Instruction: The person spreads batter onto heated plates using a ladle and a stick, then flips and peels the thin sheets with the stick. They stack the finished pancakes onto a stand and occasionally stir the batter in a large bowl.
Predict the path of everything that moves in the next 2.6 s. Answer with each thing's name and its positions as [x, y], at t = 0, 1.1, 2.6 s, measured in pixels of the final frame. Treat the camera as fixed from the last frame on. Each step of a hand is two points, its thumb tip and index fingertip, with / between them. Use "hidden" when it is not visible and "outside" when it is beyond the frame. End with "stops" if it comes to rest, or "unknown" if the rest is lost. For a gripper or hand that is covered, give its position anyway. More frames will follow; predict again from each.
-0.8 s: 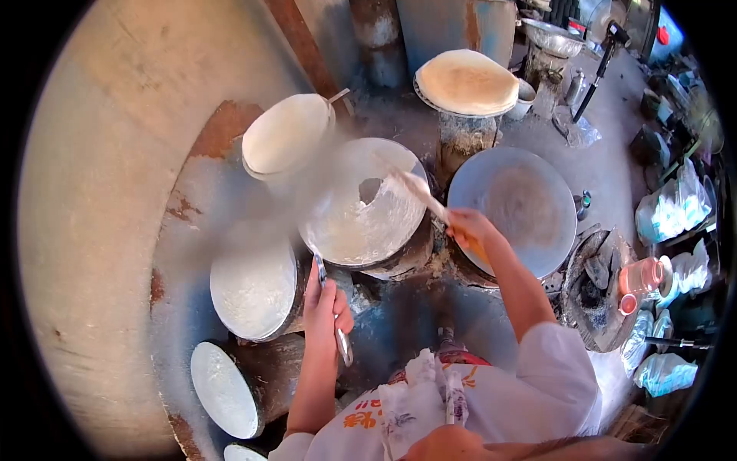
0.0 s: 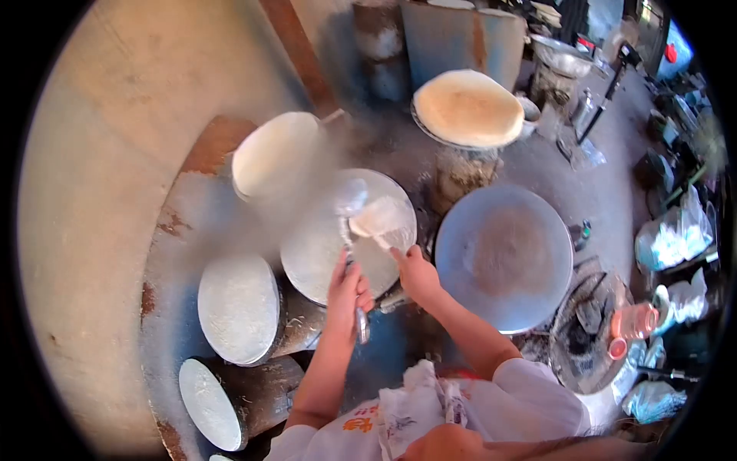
metal ladle: [350, 251] [347, 294] outside
wooden batter spreader stick: [389, 248] [377, 290] outside
left hand: [357, 266]/[346, 250] [352, 290]/[359, 302] outside
right hand: [407, 268]/[396, 254] [405, 315]/[397, 307] outside

